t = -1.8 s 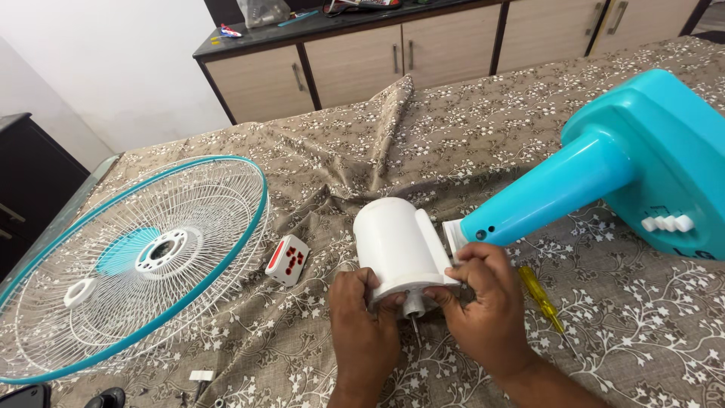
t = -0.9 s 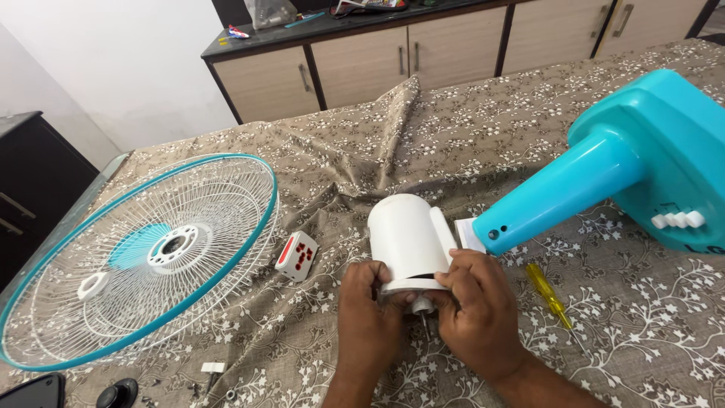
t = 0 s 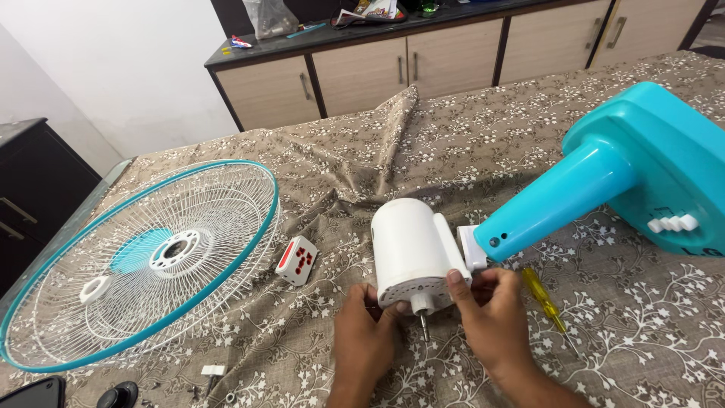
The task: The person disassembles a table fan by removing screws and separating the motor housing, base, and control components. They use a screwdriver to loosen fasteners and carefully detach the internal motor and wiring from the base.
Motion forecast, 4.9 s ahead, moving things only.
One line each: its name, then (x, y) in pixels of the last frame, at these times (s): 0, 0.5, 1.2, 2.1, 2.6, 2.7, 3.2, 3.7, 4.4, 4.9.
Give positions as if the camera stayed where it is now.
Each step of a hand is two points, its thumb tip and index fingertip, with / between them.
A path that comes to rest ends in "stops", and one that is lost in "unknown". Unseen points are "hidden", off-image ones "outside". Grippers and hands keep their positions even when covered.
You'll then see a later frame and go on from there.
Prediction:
white round perforated motor cover: (420, 292) (425, 269) (420, 269) (419, 265) (419, 277) (417, 278) (422, 281) (421, 298) (429, 300) (428, 305)
white cylindrical motor housing: (412, 240) (410, 222) (414, 219) (414, 215) (412, 225) (410, 225) (410, 231) stops
turquoise fan base with stand: (634, 171) (622, 160) (619, 164) (617, 165) (625, 165) (626, 165) (639, 168) (645, 168) (644, 169) (635, 163)
left hand: (401, 305)/(387, 307) (398, 282)/(389, 286) (412, 286)/(397, 277) (406, 281)/(382, 278) (400, 280)/(384, 283) (398, 282)/(384, 285) (408, 288)/(390, 290) (409, 299)/(386, 289) (392, 294)/(387, 286) (396, 297)/(382, 299)
right hand: (449, 279)/(476, 281) (445, 285)/(450, 274) (434, 287)/(446, 279) (437, 282)/(454, 278) (434, 287)/(457, 280) (433, 289)/(457, 281) (422, 293)/(449, 255) (420, 330)/(439, 283) (434, 332)/(462, 296) (451, 311)/(456, 303)

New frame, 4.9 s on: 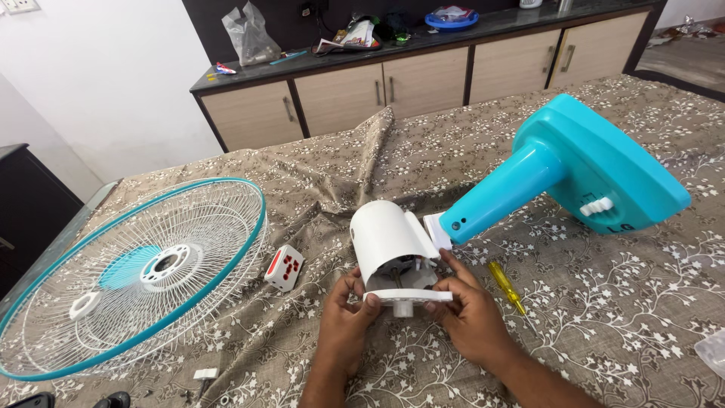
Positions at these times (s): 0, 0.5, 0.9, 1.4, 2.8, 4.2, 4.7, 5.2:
white round perforated motor cover: (406, 298) (407, 315) (407, 316) (373, 318) (263, 327) stops
white cylindrical motor housing: (390, 238) (390, 240) (390, 240) (390, 240) (390, 240) (403, 253) (398, 254) (364, 249)
turquoise fan base with stand: (572, 167) (574, 171) (574, 171) (574, 171) (574, 171) (575, 175) (581, 176) (620, 181)
metal fan motor with shaft: (398, 269) (398, 274) (398, 274) (398, 274) (398, 274) (411, 296) (402, 305) (410, 323)
left hand: (376, 292)/(364, 296) (385, 292)/(376, 316) (389, 296)/(392, 311) (355, 322)/(341, 327) (396, 326)/(382, 321) (402, 307)/(385, 331) (364, 292)/(356, 266) (347, 292)/(343, 278)
right hand: (426, 302)/(431, 296) (434, 291)/(426, 307) (444, 284)/(434, 305) (444, 284)/(441, 308) (438, 297)/(446, 291) (496, 255)/(487, 248) (482, 255)/(479, 246) (516, 251)/(500, 239)

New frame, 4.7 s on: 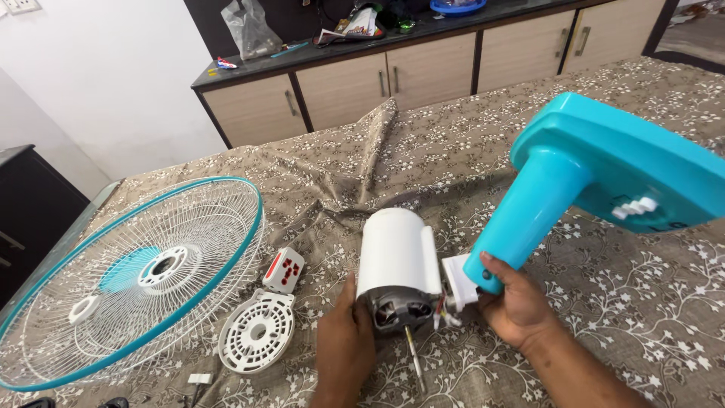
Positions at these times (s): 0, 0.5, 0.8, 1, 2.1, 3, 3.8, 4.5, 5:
white cylindrical motor housing: (397, 256) (363, 250) (347, 244) (348, 227) (362, 231) (362, 231) (362, 231) (357, 229) (354, 235)
turquoise fan base with stand: (592, 171) (638, 176) (645, 176) (638, 172) (639, 179) (592, 180) (694, 170) (638, 171) (642, 169)
metal fan motor with shaft: (401, 309) (406, 331) (404, 324) (403, 317) (375, 303) (378, 305) (444, 245) (434, 227) (428, 228)
left hand: (360, 298)/(353, 270) (343, 297)/(339, 281) (338, 286)/(341, 273) (337, 267)/(323, 249) (401, 321)/(355, 287) (411, 331)/(365, 283) (466, 273)/(445, 218) (427, 262)/(426, 225) (364, 388)/(348, 362)
right hand: (485, 257)/(482, 246) (521, 254)/(504, 241) (517, 249)/(502, 234) (510, 242)/(494, 237) (516, 232)/(511, 220) (502, 245)/(494, 235) (572, 226)/(561, 207) (535, 226)/(524, 220) (536, 229)/(527, 220)

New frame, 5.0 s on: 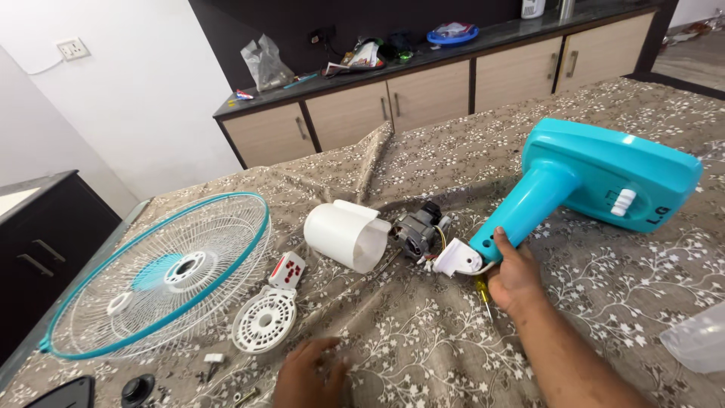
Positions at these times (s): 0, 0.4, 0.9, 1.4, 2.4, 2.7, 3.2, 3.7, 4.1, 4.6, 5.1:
turquoise fan base with stand: (588, 178) (575, 181) (575, 181) (582, 184) (528, 348) outside (380, 400) (381, 402) (384, 402) (424, 365) (419, 347)
yellow screwdriver: (484, 295) (484, 295) (484, 295) (484, 295) (484, 295) (484, 295) (484, 295) (484, 295) (482, 293) (560, 286) (507, 388)
left hand: (348, 361)/(336, 341) (352, 369)/(335, 349) (452, 319)/(429, 277) (451, 324)/(427, 291) outside/(470, 348) outside/(416, 398) outside/(309, 384) outside outside (372, 394)/(356, 376) (374, 383)/(364, 377)
right hand: (501, 230)/(496, 224) (515, 255)/(509, 258) (624, 243)/(648, 236) (632, 221)/(662, 205) outside/(501, 401) outside outside (515, 306)/(508, 281) (488, 295)/(473, 289) (558, 279)/(554, 275) (512, 391)/(500, 394)

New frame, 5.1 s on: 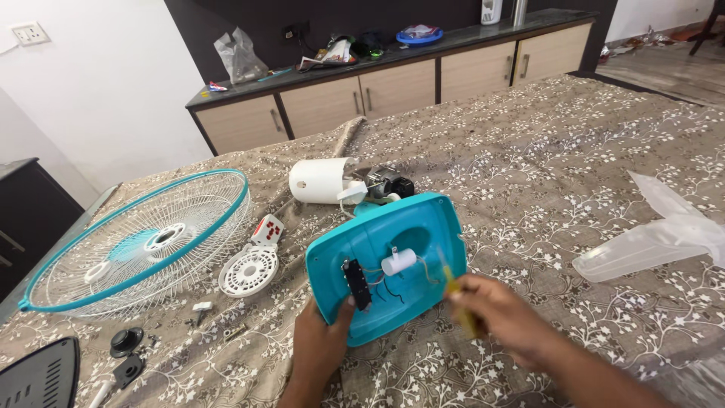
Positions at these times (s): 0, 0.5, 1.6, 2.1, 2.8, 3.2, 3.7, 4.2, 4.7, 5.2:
yellow screwdriver: (458, 297) (469, 286) (535, 266) (438, 306) (440, 303) (439, 301) (437, 300) (446, 285) (423, 266) (427, 269)
left hand: (351, 300)/(342, 300) (258, 338)/(238, 330) (187, 367)/(142, 356) (392, 315)/(382, 297) (406, 279)/(389, 245) (406, 278)/(390, 245) (409, 281)/(390, 247) (415, 277)/(394, 246) stops
right hand: (461, 297)/(452, 303) (479, 301)/(467, 299) (530, 263)/(524, 268) (435, 289)/(418, 312) (439, 285)/(423, 308) (435, 283)/(422, 307) (435, 282)/(423, 307) (443, 270)/(428, 283) (425, 272)/(434, 273) (416, 276)/(441, 267)

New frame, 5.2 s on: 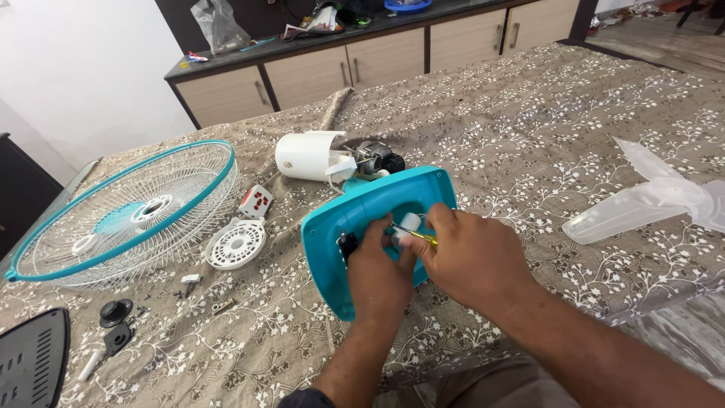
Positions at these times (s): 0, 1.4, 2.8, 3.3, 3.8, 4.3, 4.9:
yellow screwdriver: (424, 238) (435, 228) (419, 225) (415, 223) (408, 224) (434, 230) (436, 238)
left hand: (416, 243)/(389, 217) (402, 230)/(394, 216) (406, 230)/(393, 216) (398, 233)/(396, 228) (385, 236)/(390, 229) (383, 237)/(387, 229) (387, 236)/(388, 234)
right hand: (412, 245)/(438, 236) (428, 232)/(462, 206) (422, 232)/(431, 208) (425, 229)/(428, 207) (422, 229)/(423, 216) (437, 218)/(438, 206) (425, 242)/(433, 236)

